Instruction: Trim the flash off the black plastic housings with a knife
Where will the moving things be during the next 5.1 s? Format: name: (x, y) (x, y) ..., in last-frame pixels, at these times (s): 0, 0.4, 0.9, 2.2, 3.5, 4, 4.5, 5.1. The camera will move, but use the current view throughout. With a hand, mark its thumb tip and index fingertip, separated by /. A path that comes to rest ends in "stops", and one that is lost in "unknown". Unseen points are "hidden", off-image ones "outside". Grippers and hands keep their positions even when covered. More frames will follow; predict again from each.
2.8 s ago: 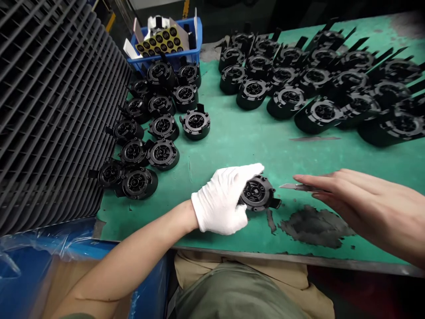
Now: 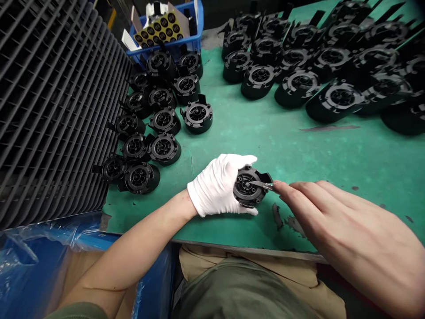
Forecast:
round black plastic housing: (248, 187) (249, 187) (259, 186) (263, 191) (260, 186) stops
slim metal trimming knife: (271, 186) (272, 191) (289, 185) (292, 201) (292, 182) (288, 185) (297, 184) (285, 180)
left hand: (261, 224)/(258, 160) (261, 223)/(256, 159) (274, 221)/(253, 161) (268, 208)/(278, 164) (275, 221)/(256, 168) (275, 214)/(258, 173) (274, 214)/(242, 178) (271, 211)/(266, 161)
right hand: (312, 218)/(271, 182) (313, 222)/(269, 190) (322, 211)/(287, 187) (330, 224)/(293, 198) (317, 195)/(291, 181) (329, 203)/(282, 178) (325, 199)/(295, 182) (318, 191)/(283, 178)

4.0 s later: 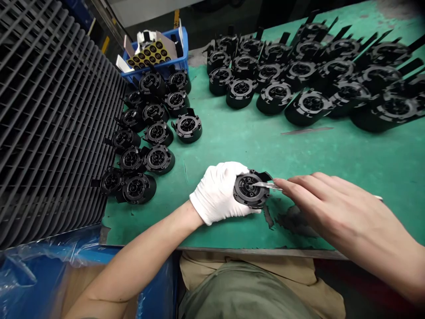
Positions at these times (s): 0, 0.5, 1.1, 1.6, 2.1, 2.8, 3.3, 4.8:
slim metal trimming knife: (274, 185) (282, 184) (271, 181) (272, 186) (269, 185) (266, 182) (265, 182) (266, 187)
left hand: (266, 213)/(248, 176) (265, 213)/(234, 181) (262, 211)/(253, 164) (261, 208)/(251, 163) (262, 212)/(241, 166) (263, 210)/(244, 170) (265, 211)/(246, 171) (255, 216)/(251, 166)
right hand: (310, 199)/(266, 179) (306, 195)/(279, 182) (300, 188)/(269, 179) (309, 197)/(270, 184) unknown

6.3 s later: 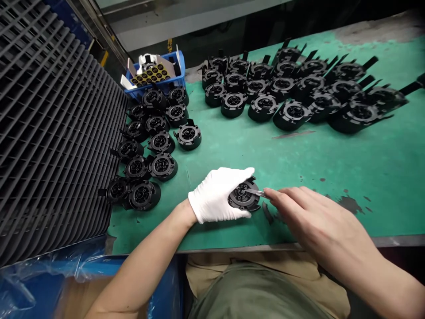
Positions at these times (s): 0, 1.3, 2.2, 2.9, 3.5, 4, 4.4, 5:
round black plastic housing: (244, 195) (261, 189) (262, 186) (263, 187) (253, 174) (257, 174) (257, 174) (250, 184)
slim metal trimming knife: (263, 193) (282, 184) (279, 182) (280, 183) (306, 166) (317, 158) (279, 163) (281, 177)
left hand: (252, 218)/(254, 170) (272, 225)/(266, 171) (276, 219)/(261, 168) (278, 220)/(261, 169) (265, 194)/(246, 155) (202, 208)/(200, 190) (195, 212)/(198, 197) (265, 206)/(232, 162)
right hand: (295, 208)/(265, 193) (298, 188)/(284, 181) (300, 186)/(280, 182) (302, 185)/(279, 181) (310, 174)/(299, 168) (321, 163)/(317, 167) (276, 166)/(267, 162) (290, 181)/(276, 178)

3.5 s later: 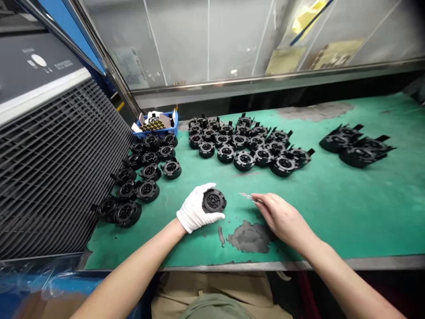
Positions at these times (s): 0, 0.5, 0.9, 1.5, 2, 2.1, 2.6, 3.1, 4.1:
round black plastic housing: (214, 201) (217, 201) (217, 201) (212, 209) (216, 207) (216, 207) (226, 207) (211, 205) (229, 212)
slim metal trimming knife: (252, 198) (261, 192) (235, 194) (233, 204) (233, 205) (234, 209) (249, 194) (254, 200) (246, 213)
left hand: (224, 220)/(213, 186) (173, 230)/(174, 213) (166, 233)/(171, 219) (223, 230)/(202, 190) (232, 230)/(214, 190) (233, 232)/(215, 190) (245, 231)/(220, 186) (224, 217)/(207, 185) (238, 242)/(237, 197)
right hand: (255, 204)/(249, 199) (262, 196)/(263, 200) (230, 196)/(228, 192) (236, 207)/(232, 206) (236, 210)/(231, 205) (238, 211)/(232, 206) (245, 199)/(240, 192) (253, 204)/(246, 200) (253, 218)/(246, 212)

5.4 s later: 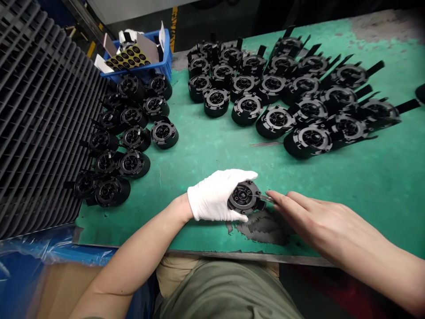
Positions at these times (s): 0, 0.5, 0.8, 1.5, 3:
round black plastic housing: (244, 196) (245, 196) (244, 196) (238, 184) (243, 182)
slim metal trimming knife: (268, 198) (267, 198) (266, 198) (269, 192) (261, 190)
left hand: (252, 225)/(259, 176) (250, 228)/(258, 176) (248, 229)/(257, 176) (255, 218)/(235, 166) (256, 206)/(242, 165)

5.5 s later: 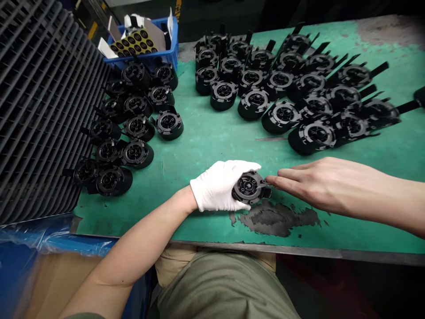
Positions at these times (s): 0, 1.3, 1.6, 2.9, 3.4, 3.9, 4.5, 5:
round black plastic housing: (248, 187) (241, 171) (239, 176) (240, 179) (244, 182) stops
slim metal trimming knife: (268, 181) (288, 161) (262, 174) (274, 175) (264, 192) (262, 186) (278, 177) hidden
left hand: (249, 207)/(262, 169) (253, 200)/(238, 160) (247, 205)/(236, 167) (250, 208)/(235, 163) (257, 210)/(252, 161) (255, 205)/(253, 160) (251, 212)/(258, 167) (252, 214)/(257, 168)
right hand: (297, 175)/(268, 180) (293, 169)/(274, 159) (273, 183)/(259, 170) (286, 185)/(270, 173) (279, 195)/(263, 188) (282, 192)/(264, 188) (287, 189)/(269, 180) unknown

